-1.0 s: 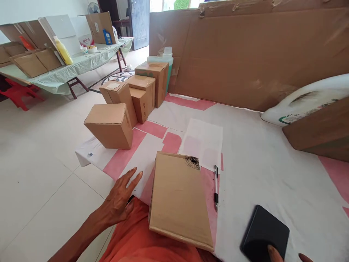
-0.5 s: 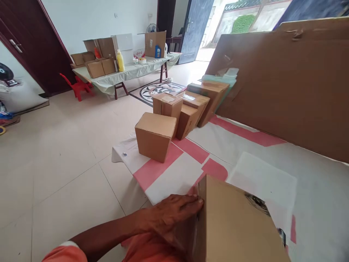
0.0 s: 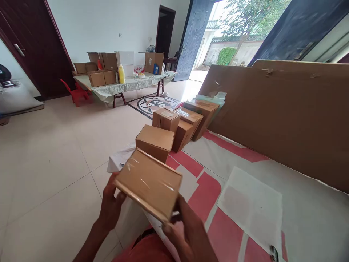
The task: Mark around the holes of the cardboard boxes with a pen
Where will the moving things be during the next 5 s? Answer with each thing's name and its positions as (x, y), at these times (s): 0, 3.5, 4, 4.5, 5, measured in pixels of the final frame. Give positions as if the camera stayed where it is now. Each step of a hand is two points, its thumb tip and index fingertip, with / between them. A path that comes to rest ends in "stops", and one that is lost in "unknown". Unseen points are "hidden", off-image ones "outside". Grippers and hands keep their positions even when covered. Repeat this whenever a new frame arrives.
plain brown cardboard box: (148, 185) (151, 154) stops
cardboard box with green coconut print: hidden (234, 198) (322, 250) (241, 210) (228, 207)
left hand: (127, 189)/(130, 176) (186, 190)/(190, 181) (225, 194)/(223, 186) (190, 183)/(193, 184) (178, 183)/(183, 191)
right hand: (162, 218)/(167, 191) (241, 253)/(251, 238) outside outside/(265, 252) outside/(258, 242)

